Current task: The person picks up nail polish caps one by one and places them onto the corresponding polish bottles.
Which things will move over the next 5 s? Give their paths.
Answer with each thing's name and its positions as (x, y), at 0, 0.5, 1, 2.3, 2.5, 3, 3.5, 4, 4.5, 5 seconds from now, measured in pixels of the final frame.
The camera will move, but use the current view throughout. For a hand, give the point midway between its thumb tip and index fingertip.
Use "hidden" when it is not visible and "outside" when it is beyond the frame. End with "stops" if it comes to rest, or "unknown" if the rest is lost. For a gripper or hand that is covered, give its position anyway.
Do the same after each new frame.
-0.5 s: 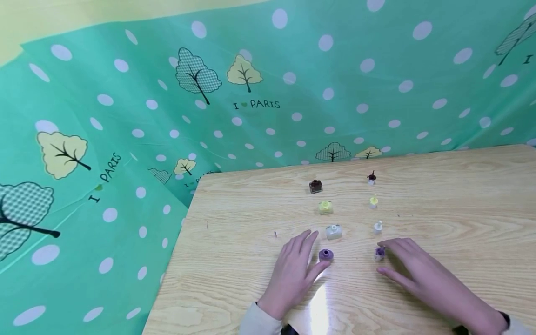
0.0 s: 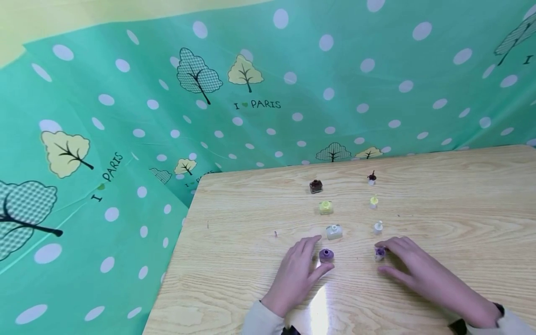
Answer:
purple nail polish bottle: (327, 256) (327, 256) (326, 256) (321, 252) (318, 251) (316, 249) (317, 250) (315, 248) (317, 251) (318, 252)
white cap with purple brush: (380, 253) (380, 253) (380, 254) (377, 250) (375, 249) (370, 249) (369, 247) (365, 248) (361, 248) (358, 251)
right hand: (375, 260) (372, 259) (372, 262) (371, 258) (371, 259) (366, 256) (364, 253) (359, 256) (356, 255) (352, 256)

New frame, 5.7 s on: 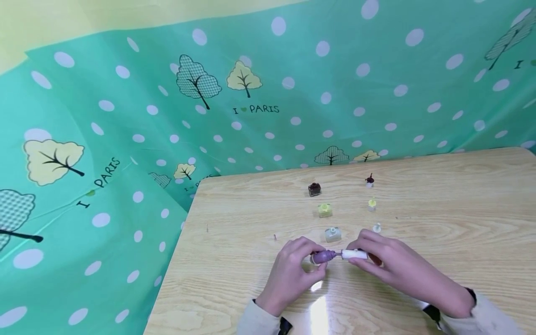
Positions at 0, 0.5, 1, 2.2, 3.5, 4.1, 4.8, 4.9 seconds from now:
purple nail polish bottle: (322, 257) (326, 258) (326, 258) (325, 258) (328, 263) (330, 261) stops
left hand: (324, 261) (328, 261) (329, 261) (328, 262) (331, 266) (332, 264) stops
right hand: (348, 261) (344, 262) (343, 261) (342, 258) (355, 264) (352, 257) (360, 260) (359, 260)

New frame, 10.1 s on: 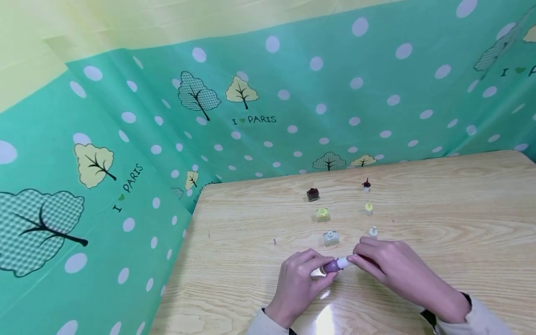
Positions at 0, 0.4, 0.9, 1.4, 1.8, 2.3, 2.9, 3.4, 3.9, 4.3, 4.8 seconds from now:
white cap with purple brush: (344, 262) (343, 264) (337, 263) (328, 259) stops
left hand: (333, 270) (333, 272) (330, 271) (325, 270) (326, 273) (320, 272) (311, 259) (315, 248) (321, 241) (326, 239) (327, 240)
right hand: (352, 266) (348, 269) (348, 266) (356, 262) (362, 261) (367, 258) (377, 245) (381, 235) (375, 235) (371, 237) (369, 240)

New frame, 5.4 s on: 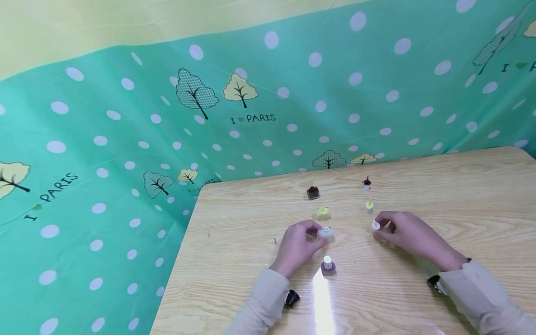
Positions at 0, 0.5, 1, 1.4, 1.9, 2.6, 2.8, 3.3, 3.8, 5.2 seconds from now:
white cap with white brush: (376, 225) (372, 228) (366, 232) (360, 234) (357, 235) (352, 235) (351, 234) (350, 233) (350, 234) (343, 235)
right hand: (373, 233) (369, 233) (363, 236) (357, 239) (354, 241) (349, 241) (348, 240) (347, 238) (348, 239) (342, 239)

